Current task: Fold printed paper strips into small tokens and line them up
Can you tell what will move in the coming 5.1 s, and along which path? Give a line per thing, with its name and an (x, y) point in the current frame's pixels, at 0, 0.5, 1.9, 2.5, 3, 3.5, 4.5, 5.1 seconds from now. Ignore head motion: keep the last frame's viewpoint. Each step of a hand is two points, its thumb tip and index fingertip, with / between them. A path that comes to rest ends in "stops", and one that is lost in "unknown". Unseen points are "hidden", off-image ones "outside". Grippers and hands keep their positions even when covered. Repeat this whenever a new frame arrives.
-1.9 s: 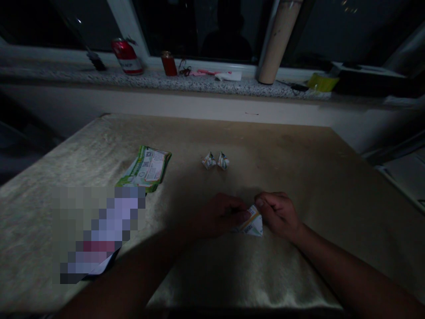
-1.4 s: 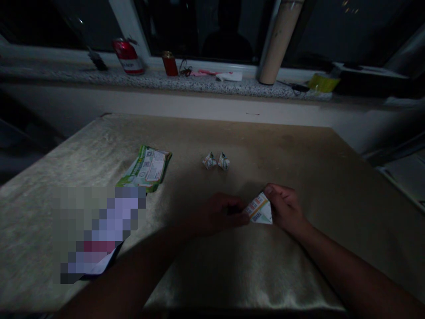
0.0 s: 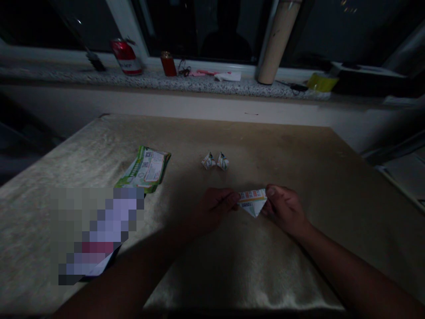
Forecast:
folded printed paper piece: (253, 201) (249, 199) (242, 200) (244, 202) (242, 202) (244, 205) (243, 200) (243, 198)
left hand: (239, 196)/(234, 213) (235, 194)/(231, 210) (245, 208)/(232, 196) (244, 213)/(239, 200) (243, 212)/(239, 198) (244, 210)/(243, 200) (245, 200)/(246, 188) (242, 196)/(242, 197)
right hand: (268, 189)/(271, 210) (263, 189)/(269, 207) (245, 205)/(245, 193) (245, 208)/(244, 198) (247, 199)/(245, 199) (248, 199)/(248, 208) (245, 205)/(245, 206) (245, 203)/(245, 203)

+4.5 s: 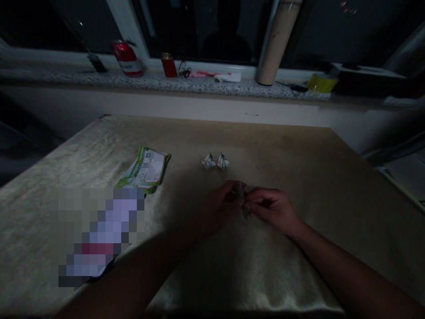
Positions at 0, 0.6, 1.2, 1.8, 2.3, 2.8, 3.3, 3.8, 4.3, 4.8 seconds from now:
left hand: (244, 201)/(246, 189) (242, 197)/(242, 198) (245, 199)/(244, 200) (243, 209)/(246, 190) (240, 205)/(243, 187) (241, 205)/(244, 193) (246, 216)/(246, 192) (248, 226)/(246, 186) (249, 222)/(246, 190) (250, 219)/(248, 197)
right hand: (244, 206)/(245, 207) (245, 204)/(245, 204) (245, 207)/(245, 206) (249, 205)/(249, 217) (257, 198)/(249, 209) (256, 206)/(242, 211) (260, 205)/(245, 213) (263, 207)/(246, 218) (258, 225)/(241, 221) (251, 224)/(254, 232)

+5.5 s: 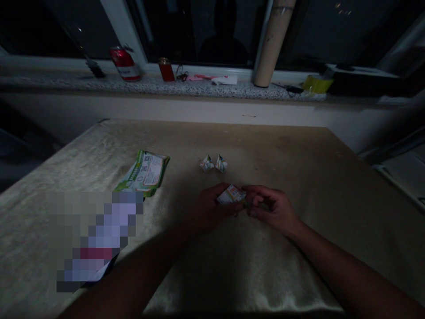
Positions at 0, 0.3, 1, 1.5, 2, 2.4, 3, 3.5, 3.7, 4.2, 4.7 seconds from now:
folded printed paper piece: (232, 197) (232, 197) (234, 200) (231, 198) (231, 199) (230, 198) (230, 197) (237, 199) (236, 198) (237, 199) (241, 198)
left hand: (244, 205)/(240, 198) (244, 203)/(239, 201) (245, 209)/(239, 208) (243, 205)/(238, 204) (244, 204)/(238, 204) (244, 204)/(237, 189) (243, 202)/(236, 187) (245, 205)/(236, 185) (244, 204)/(234, 186) (244, 206)/(236, 189) (243, 201)/(241, 207)
right hand: (245, 213)/(242, 196) (244, 209)/(241, 204) (247, 208)/(246, 206) (245, 209)/(244, 205) (246, 211)/(244, 210) (245, 208)/(245, 212) (248, 208)/(247, 215) (248, 203)/(253, 214) (248, 201)/(252, 212) (247, 201)/(250, 214) (252, 196)/(254, 208)

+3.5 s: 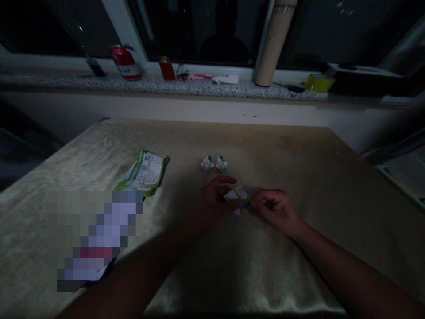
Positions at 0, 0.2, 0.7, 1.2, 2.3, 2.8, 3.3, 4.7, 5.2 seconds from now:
folded printed paper piece: (237, 198) (237, 198) (237, 199) (242, 198) (244, 214) (245, 219) (245, 218) (246, 209) (245, 210)
left hand: (245, 205)/(236, 185) (245, 204)/(234, 186) (245, 205)/(237, 189) (243, 200)/(241, 207) (245, 208)/(247, 211) (246, 213)/(251, 212) (244, 209)/(252, 212) (246, 203)/(244, 215) (248, 208)/(246, 223)
right hand: (249, 202)/(254, 214) (249, 201)/(253, 212) (248, 201)/(251, 214) (252, 196)/(255, 208) (249, 211)/(253, 219) (250, 214)/(261, 225) (250, 213)/(259, 225) (252, 205)/(259, 215) (253, 206)/(260, 217)

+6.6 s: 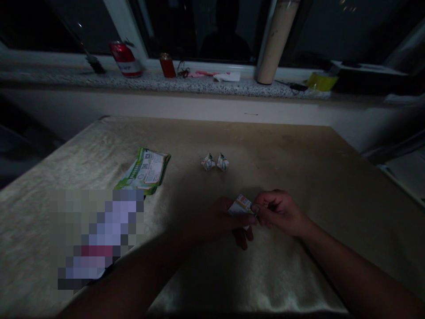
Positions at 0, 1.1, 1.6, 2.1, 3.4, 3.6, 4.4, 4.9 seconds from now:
folded printed paper piece: (243, 210) (245, 186) (244, 187) (237, 199) (238, 200) (239, 200) (239, 202) (240, 204)
left hand: (259, 221)/(253, 229) (245, 200)/(241, 208) (244, 196)/(241, 201) (235, 197)/(238, 194) (233, 198)/(234, 199) (232, 198)/(234, 199) (235, 199)/(235, 198) (236, 200)/(239, 199)
right hand: (250, 209)/(259, 220) (255, 190)/(258, 203) (254, 191)/(257, 203) (244, 206)/(253, 214) (243, 200)/(244, 199) (242, 200)/(243, 198) (247, 202)/(249, 204) (245, 202)/(248, 204)

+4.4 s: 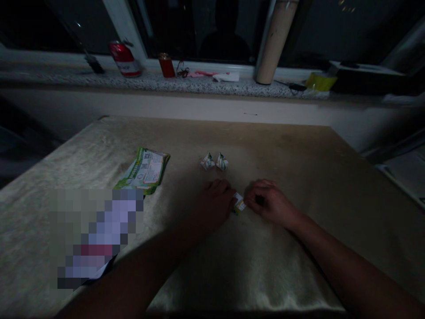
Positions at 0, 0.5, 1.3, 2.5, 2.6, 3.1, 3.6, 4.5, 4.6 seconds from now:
left hand: (235, 199)/(235, 197) (236, 200)/(238, 199) (236, 201)/(235, 195) (229, 208)/(225, 201) (227, 204)/(225, 201) (225, 199)/(226, 198) (229, 198)/(225, 197) (228, 197)/(229, 194) (228, 196)/(229, 195)
right hand: (247, 201)/(248, 203) (245, 201)/(248, 203) (241, 191)/(244, 193) (237, 215)/(234, 197) stops

